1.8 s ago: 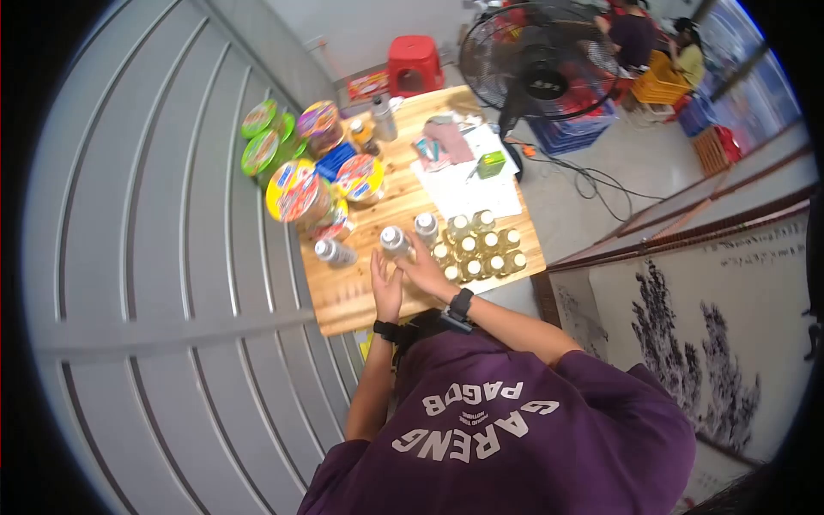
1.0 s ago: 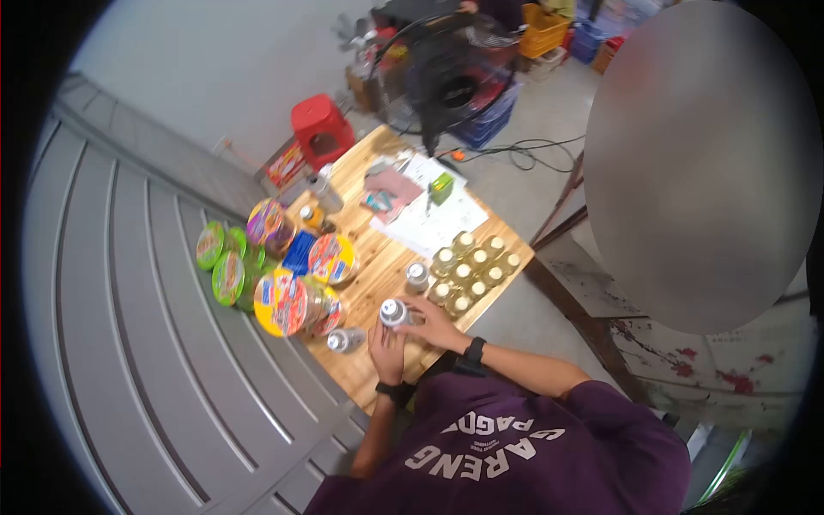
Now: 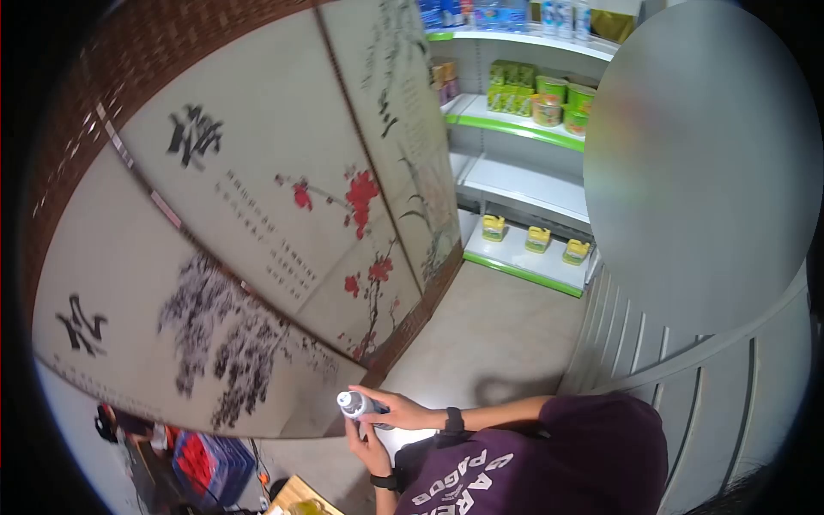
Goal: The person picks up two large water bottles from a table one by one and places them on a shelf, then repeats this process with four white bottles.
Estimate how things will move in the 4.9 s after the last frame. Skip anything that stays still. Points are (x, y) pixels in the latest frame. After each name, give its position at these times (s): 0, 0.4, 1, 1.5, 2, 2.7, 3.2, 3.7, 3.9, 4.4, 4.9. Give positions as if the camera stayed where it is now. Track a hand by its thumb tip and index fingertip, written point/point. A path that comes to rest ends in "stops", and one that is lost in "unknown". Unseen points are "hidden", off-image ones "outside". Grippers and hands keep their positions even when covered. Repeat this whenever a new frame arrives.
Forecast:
white bottle with blue label: (359, 407) (440, 325) (498, 180) (564, 51) (605, 17) (601, 21) (596, 19) (595, 20) (596, 17) hidden hidden
left hand: (365, 421)/(351, 410) (440, 337)/(431, 320) (494, 184)/(488, 170) (564, 47)/(567, 43) (605, 3)/outside (606, 8)/(600, 14) (605, 13)/(597, 16) (604, 18)/(599, 20) (610, 10)/(603, 14) (656, 30)/(664, 36) (608, 179)/(628, 189)
right hand: (364, 420)/(350, 385) (444, 332)/(449, 301) (500, 180)/(509, 158) (570, 47)/(583, 37) (603, 1)/(608, 0) (599, 11)/(600, 6) (593, 9)/(599, 7) (592, 10)/(598, 9) (599, 8)/(598, 9) (648, 28)/(646, 31) (609, 174)/(634, 185)

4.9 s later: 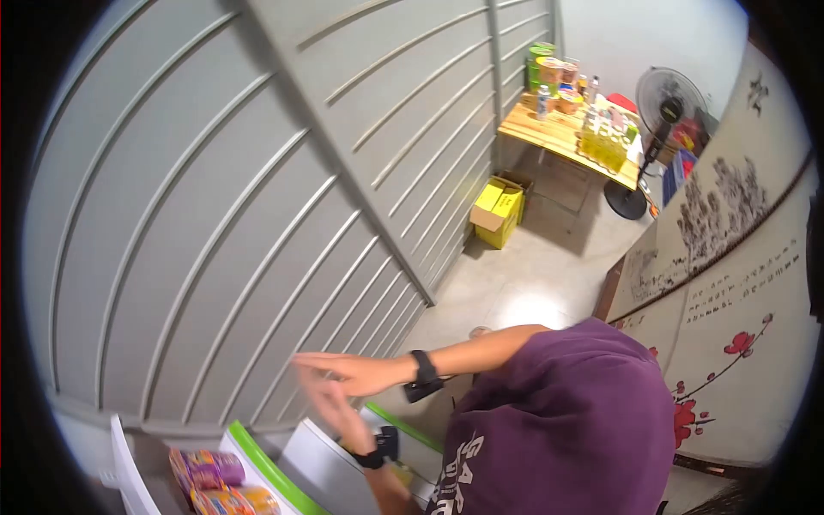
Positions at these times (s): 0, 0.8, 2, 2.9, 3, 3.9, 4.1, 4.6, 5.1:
white bottle with blue label: (591, 120) (591, 120) (591, 120) (585, 118) (580, 115) (521, 137) (511, 171) (505, 267) (426, 304)
left hand: (331, 383)/(304, 367) (546, 196)/(546, 196) (571, 113)/(575, 116) (587, 122)/(585, 115) (581, 122)/(578, 116) (530, 146)/(514, 146) (523, 174)/(504, 179) (514, 259)/(500, 279) (435, 296)/(419, 324)
right hand: (323, 390)/(296, 358) (554, 188)/(541, 183) (573, 108)/(575, 109) (589, 120)/(589, 115) (585, 116)/(585, 112) (532, 132)/(516, 125) (524, 166)/(503, 161) (514, 257)/(488, 268) (429, 292)/(406, 306)

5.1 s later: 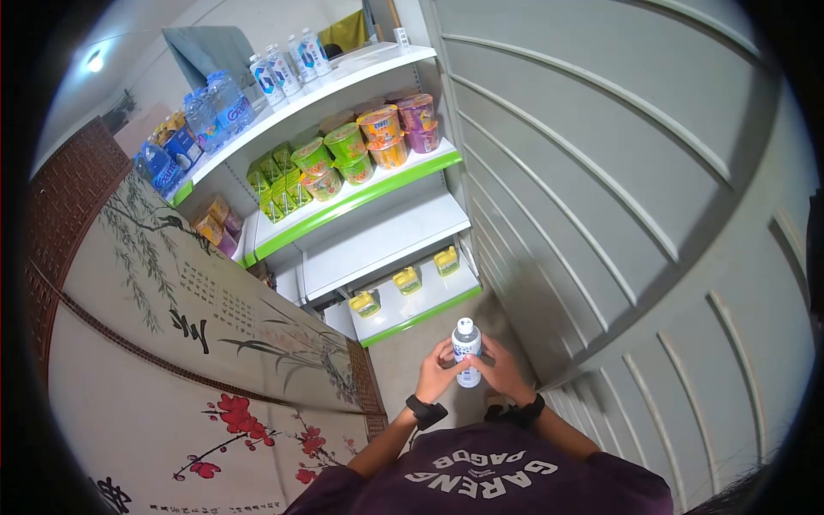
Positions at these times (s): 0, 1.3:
white bottle with blue label: (467, 351) (294, 49)
left hand: (469, 363)/(457, 337) (298, 42)/(297, 39)
right hand: (471, 358)/(475, 334) (286, 41)/(297, 31)

